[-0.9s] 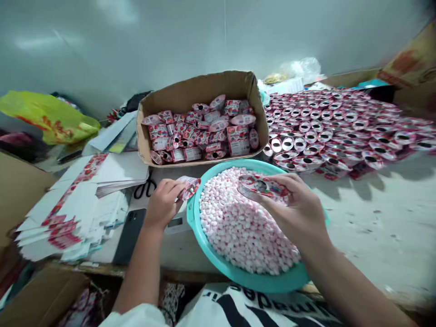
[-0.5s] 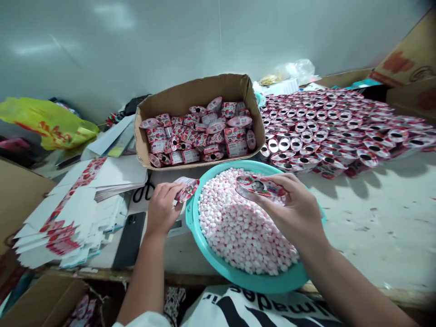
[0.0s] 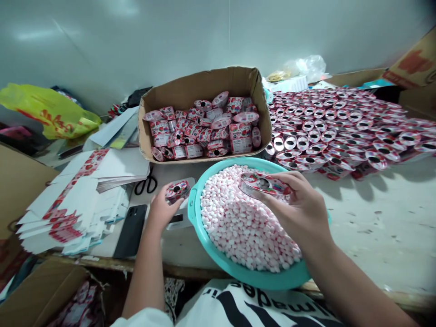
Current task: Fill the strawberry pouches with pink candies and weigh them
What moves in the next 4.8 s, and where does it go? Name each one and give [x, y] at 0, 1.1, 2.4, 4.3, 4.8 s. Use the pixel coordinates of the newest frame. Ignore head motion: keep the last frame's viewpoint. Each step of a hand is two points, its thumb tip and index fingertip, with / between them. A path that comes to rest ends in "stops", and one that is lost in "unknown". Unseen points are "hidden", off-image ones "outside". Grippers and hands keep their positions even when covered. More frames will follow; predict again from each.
strawberry pouch: [266, 186] [261, 186] [214, 181] outside outside
strawberry pouch: [177, 192] [176, 191] [128, 203] hidden hidden
left hand: [182, 199]/[172, 184] [181, 192]/[171, 178] [129, 208]/[116, 202] unknown
right hand: [255, 189]/[264, 178] [255, 192]/[261, 176] [202, 189]/[206, 177] outside outside

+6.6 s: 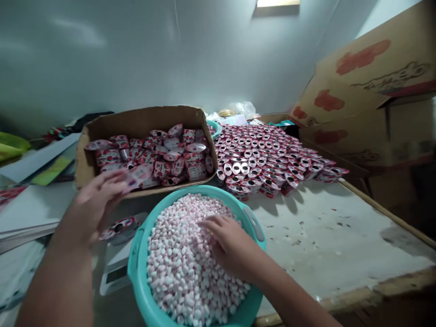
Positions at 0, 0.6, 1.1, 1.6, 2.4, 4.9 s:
strawberry pouch: [138, 176] [156, 224] [163, 228] [175, 227] [170, 230] [153, 221]
left hand: [133, 183]/[129, 173] [162, 243]/[155, 211] [170, 237]/[153, 205] [179, 240]/[179, 224] [177, 240]/[175, 229] [164, 228]/[158, 213]
right hand: [215, 243]/[196, 226] [201, 289]/[195, 233] [210, 251]/[202, 228] [199, 231]/[191, 217] [185, 236]/[173, 215] [185, 220]/[184, 219]

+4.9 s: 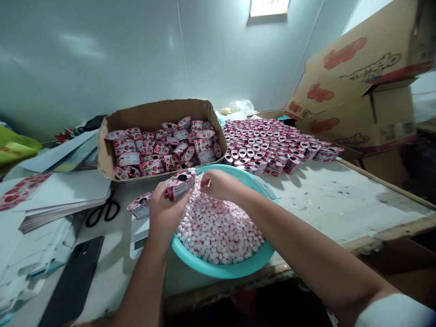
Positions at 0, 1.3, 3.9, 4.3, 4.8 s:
strawberry pouch: [180, 185] [180, 188] hidden [188, 193] [188, 193]
left hand: [190, 190]/[182, 180] [190, 193]/[180, 180] [188, 201]/[190, 193] [191, 201]/[192, 187] [194, 200]/[191, 187]
right hand: [204, 190]/[203, 190] [207, 168]/[205, 170] [81, 195]/[63, 198] [223, 239]/[209, 196] [229, 223]/[215, 198]

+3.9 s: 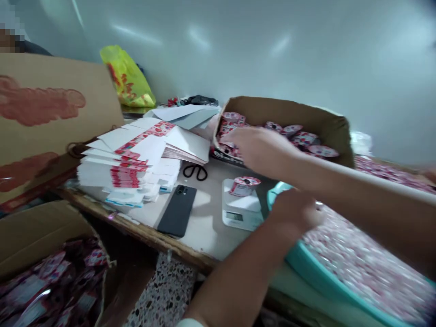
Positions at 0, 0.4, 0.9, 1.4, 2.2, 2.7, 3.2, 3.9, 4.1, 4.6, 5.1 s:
strawberry pouch: hidden [320, 201] [325, 201] [334, 202] [325, 201] [319, 199] [323, 198] [317, 195] [324, 203] [322, 200] [317, 201]
left hand: [322, 209]/[317, 202] [326, 211]/[325, 197] [335, 213]/[327, 197] [351, 215]/[338, 198] [342, 211]/[329, 194] [339, 209]/[323, 194] [337, 208]/[325, 194] [321, 202]/[323, 175] [327, 208]/[342, 190] [321, 205]/[333, 191] [319, 205]/[331, 190]
right hand: [240, 151]/[224, 146] [353, 276]/[328, 216] [358, 262]/[333, 223] [359, 219]/[342, 198] [356, 209]/[348, 196] [362, 201]/[354, 193] [361, 183]/[340, 177] [349, 242]/[312, 203] [345, 234]/[320, 209] [351, 244]/[312, 201] [339, 227]/[320, 212]

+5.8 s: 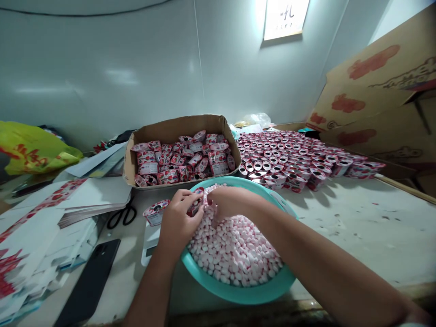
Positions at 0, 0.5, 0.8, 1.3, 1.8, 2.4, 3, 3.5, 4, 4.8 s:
left hand: [200, 205]/[203, 196] [200, 204]/[197, 204] [200, 204]/[193, 188] [200, 207]/[196, 196] [199, 207]/[198, 199] [203, 205]/[196, 187] [205, 207]/[197, 192] [207, 209]/[205, 195] [198, 205]/[193, 189] [146, 217]/[146, 198]
right hand: [215, 230]/[210, 210] [211, 193]/[210, 191] [201, 179]/[201, 178] [195, 194]/[188, 187] [197, 196]/[184, 184] [207, 193]/[202, 198] [203, 191]/[203, 187] [210, 202]/[207, 204] [198, 194]/[194, 185] [209, 205]/[199, 196]

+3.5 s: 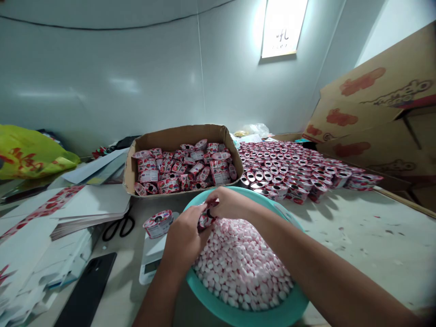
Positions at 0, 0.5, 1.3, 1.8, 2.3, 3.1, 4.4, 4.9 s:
strawberry pouch: [158, 224] [158, 224] [158, 224] [159, 224] [194, 210] [193, 210] [191, 210] [190, 207]
strawberry pouch: [206, 218] [201, 211] [205, 215] [203, 215] [219, 196] [219, 198] [212, 200] [206, 203]
left hand: [212, 222]/[209, 206] [202, 216]/[196, 200] [147, 229]/[147, 208] [159, 234]/[163, 214] [187, 218]/[196, 202] [184, 216]/[198, 212] [186, 219]/[195, 208] [196, 229]/[183, 191]
right hand: [215, 213]/[211, 216] [203, 206]/[198, 195] [213, 216]/[202, 206] [200, 221]/[194, 205] [214, 197]/[218, 190] [215, 200]/[218, 192] [195, 214]/[188, 193] [201, 212]/[184, 191]

